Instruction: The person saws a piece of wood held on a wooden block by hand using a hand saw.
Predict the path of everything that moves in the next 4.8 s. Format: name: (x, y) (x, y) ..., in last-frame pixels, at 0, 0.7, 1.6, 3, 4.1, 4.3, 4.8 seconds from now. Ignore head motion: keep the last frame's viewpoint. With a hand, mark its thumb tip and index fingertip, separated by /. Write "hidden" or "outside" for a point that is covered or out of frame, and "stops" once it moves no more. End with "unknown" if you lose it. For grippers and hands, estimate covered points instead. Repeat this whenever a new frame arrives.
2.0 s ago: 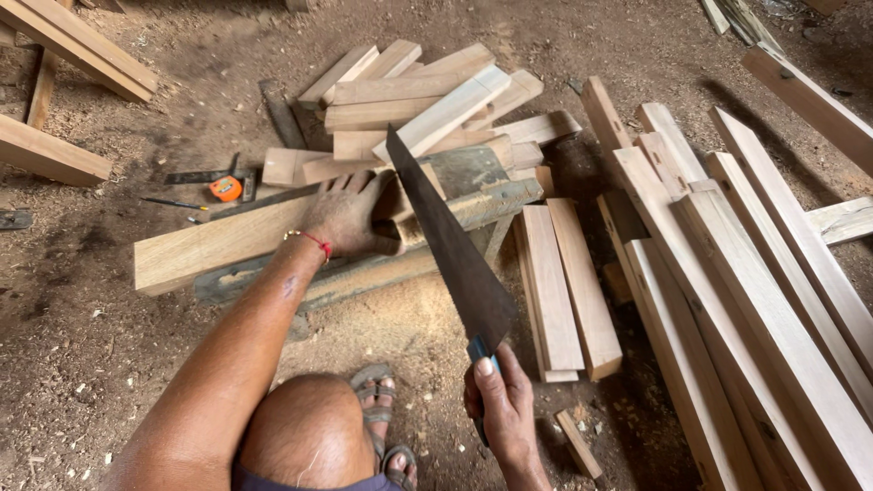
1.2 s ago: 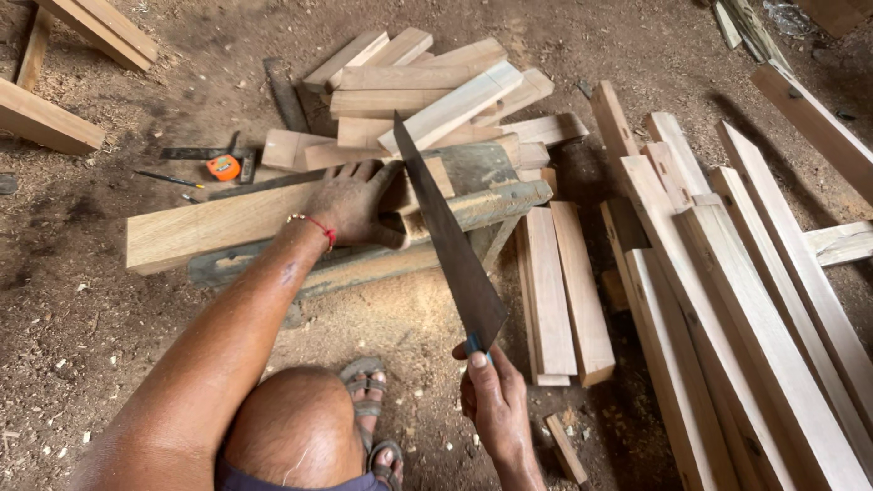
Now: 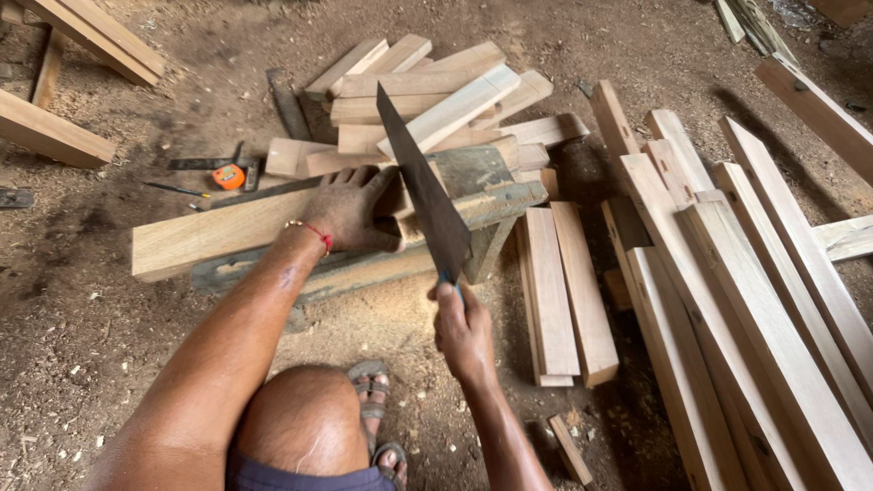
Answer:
hand saw with blue handle: (431, 205) (431, 208) (442, 234) (484, 333) (440, 225) (489, 338) (461, 277)
left hand: (404, 254)/(390, 165) (397, 249)/(387, 164) (397, 255)/(364, 163) stops
right hand: (447, 291)/(433, 301) (453, 311)/(439, 318) (465, 341)/(476, 317) (509, 446)/(512, 417) (462, 341)/(478, 319) (503, 458)/(505, 430) (479, 384)/(478, 367)

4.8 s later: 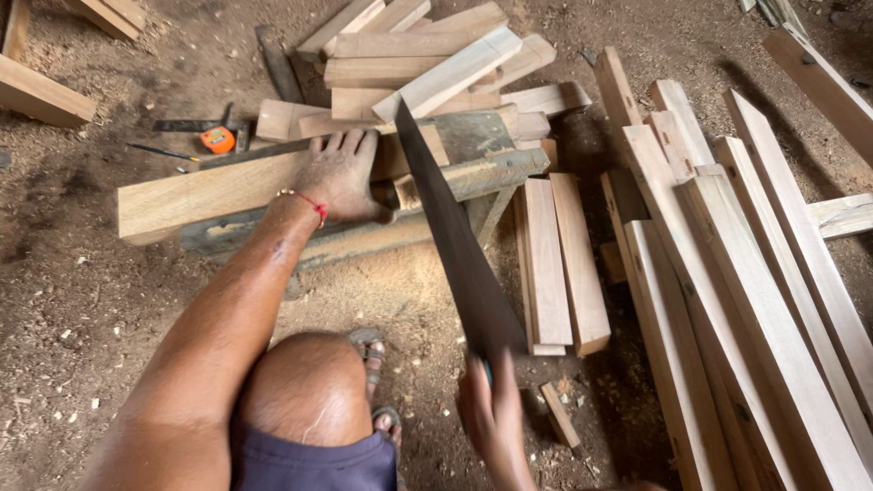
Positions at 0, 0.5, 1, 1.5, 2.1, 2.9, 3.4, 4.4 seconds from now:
hand saw with blue handle: (460, 252) (444, 202) (479, 301) (479, 304) (472, 285) (485, 312) (477, 297) (438, 189)
right hand: (475, 358)/(475, 342) (454, 298)/(460, 280) (500, 397)/(496, 385) (503, 413)/(494, 405) (489, 396)/(472, 403) (499, 426)/(506, 409) (500, 405)/(487, 411) (445, 275)/(454, 268)

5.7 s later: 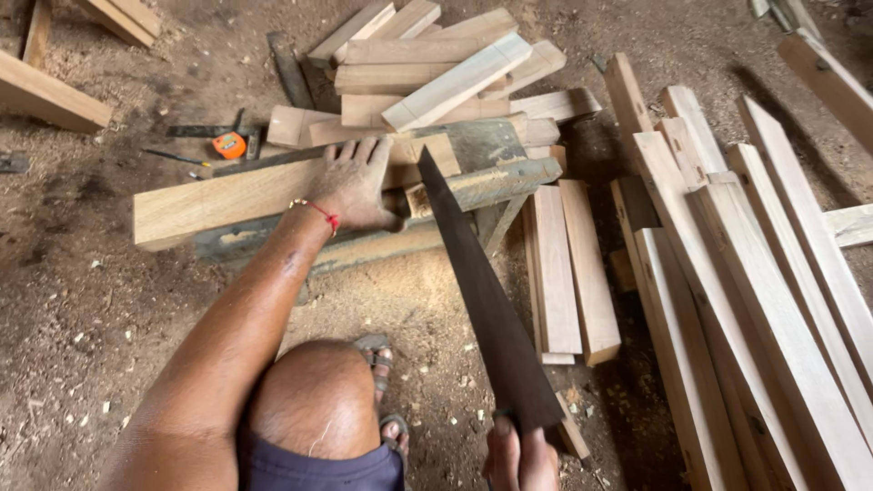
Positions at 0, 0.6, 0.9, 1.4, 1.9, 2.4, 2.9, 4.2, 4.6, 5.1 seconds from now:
hand saw with blue handle: (487, 307) (493, 311) (447, 185) (474, 257) (490, 305) (469, 255) (536, 294) (545, 283) stops
wooden plank with pencil marks: (293, 187) (298, 190) (294, 177) (298, 186) (296, 188) (298, 186) (299, 188) (313, 204) (309, 194) (296, 201)
left hand: (406, 234)/(384, 136) (409, 237)/(386, 138) (402, 226)/(377, 130) (405, 233)/(386, 138) (405, 235)/(384, 139) (405, 232)/(385, 139) (412, 186)/(386, 134) (424, 201)/(411, 161) (407, 194)/(403, 149) (399, 241)/(397, 146)
right hand: (507, 420)/(494, 420) (513, 431)/(510, 416) (463, 281)/(462, 277) (489, 348)/(492, 346) (514, 420)/(506, 416) (481, 351)/(471, 369) (549, 421)/(538, 423) (554, 375)/(524, 371) (556, 375)/(527, 374) (550, 384)/(534, 390)

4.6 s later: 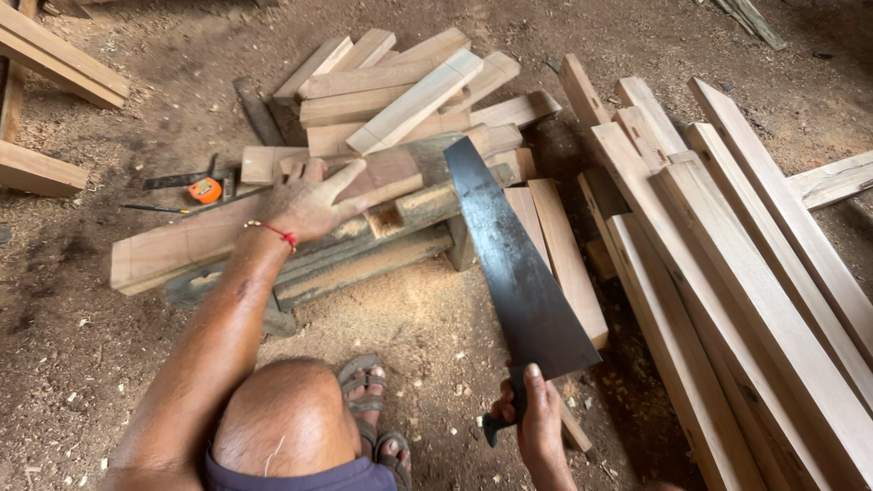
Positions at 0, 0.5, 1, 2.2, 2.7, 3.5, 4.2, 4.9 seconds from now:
hand saw with blue handle: (514, 273) (506, 274) (433, 252) (410, 221) (395, 197) (386, 179) (403, 198) (391, 181)
left hand: (368, 207)/(361, 165) (367, 253)/(355, 163) (370, 252)/(351, 169) (373, 253)/(354, 161) (371, 251)/(356, 160) (366, 248)/(355, 158) (372, 248)/(340, 163) (370, 246)/(339, 164)
right hand: (537, 366)/(511, 369) (527, 374)/(514, 383) (458, 347)/(453, 350) (437, 313)/(438, 311) (422, 284)/(424, 283) (415, 269)/(421, 261) (421, 284)/(427, 275) (410, 258)/(415, 250)

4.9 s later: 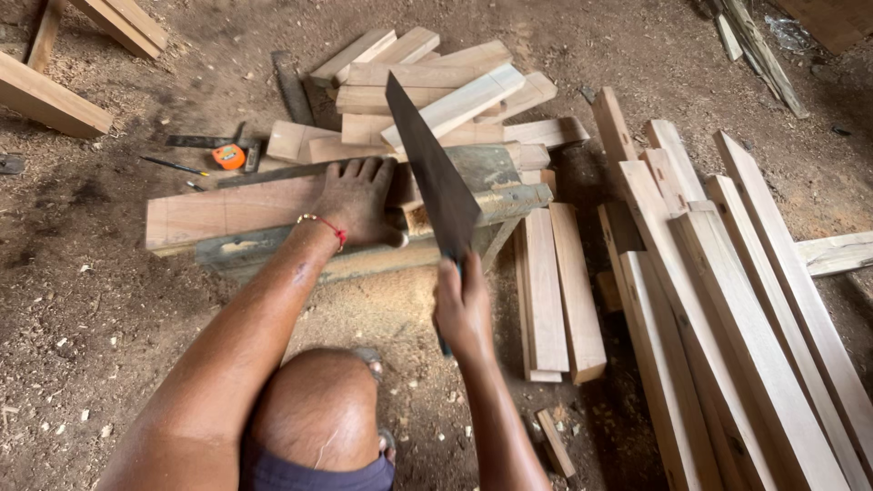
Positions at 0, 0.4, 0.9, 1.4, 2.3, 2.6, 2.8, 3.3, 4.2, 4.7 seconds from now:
hand saw with blue handle: (439, 187) (480, 302) (466, 279) (439, 183) (447, 208) (477, 301) (446, 200) (471, 278) (446, 187) (484, 329)
right hand: (446, 266)/(448, 259) (498, 412)/(499, 399) (482, 402)/(480, 392) (447, 273)/(452, 261) (456, 310)/(464, 291) (499, 423)/(489, 420) (453, 283)/(458, 274) (480, 387)/(473, 387) (452, 288)/(460, 273) (511, 448)/(508, 427)

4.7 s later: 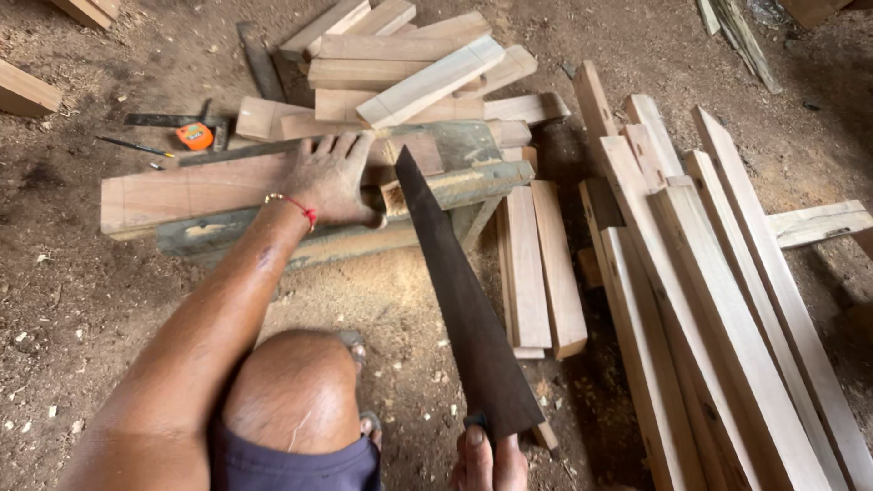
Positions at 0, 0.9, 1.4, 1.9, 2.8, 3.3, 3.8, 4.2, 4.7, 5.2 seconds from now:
hand saw with blue handle: (461, 307) (422, 181) (452, 275) (461, 309) (430, 215) (460, 301) (459, 304) (453, 267) (466, 327) (450, 271)
right hand: (490, 420)/(486, 401) (429, 268)/(441, 257) (467, 389)/(466, 391) (463, 409)/(463, 407) (438, 308)/(443, 301) (472, 416)/(465, 419) (467, 416)/(460, 406) (463, 367)/(454, 379) (478, 422)/(479, 417) (467, 383)/(457, 395)

